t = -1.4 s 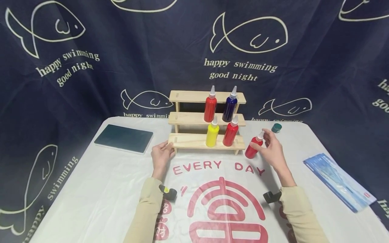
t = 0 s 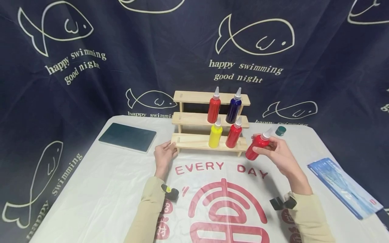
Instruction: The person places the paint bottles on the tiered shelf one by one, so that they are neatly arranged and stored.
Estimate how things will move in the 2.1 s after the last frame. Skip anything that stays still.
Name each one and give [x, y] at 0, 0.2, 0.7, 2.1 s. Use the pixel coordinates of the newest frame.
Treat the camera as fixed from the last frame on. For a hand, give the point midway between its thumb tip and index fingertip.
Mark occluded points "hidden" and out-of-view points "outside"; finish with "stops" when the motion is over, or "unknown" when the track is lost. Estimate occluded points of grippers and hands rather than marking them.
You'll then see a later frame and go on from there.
red paint bottle with white nozzle: [258, 146] [249, 149] [229, 150] [195, 135]
right hand: [257, 142] [249, 144] [228, 148] [195, 132]

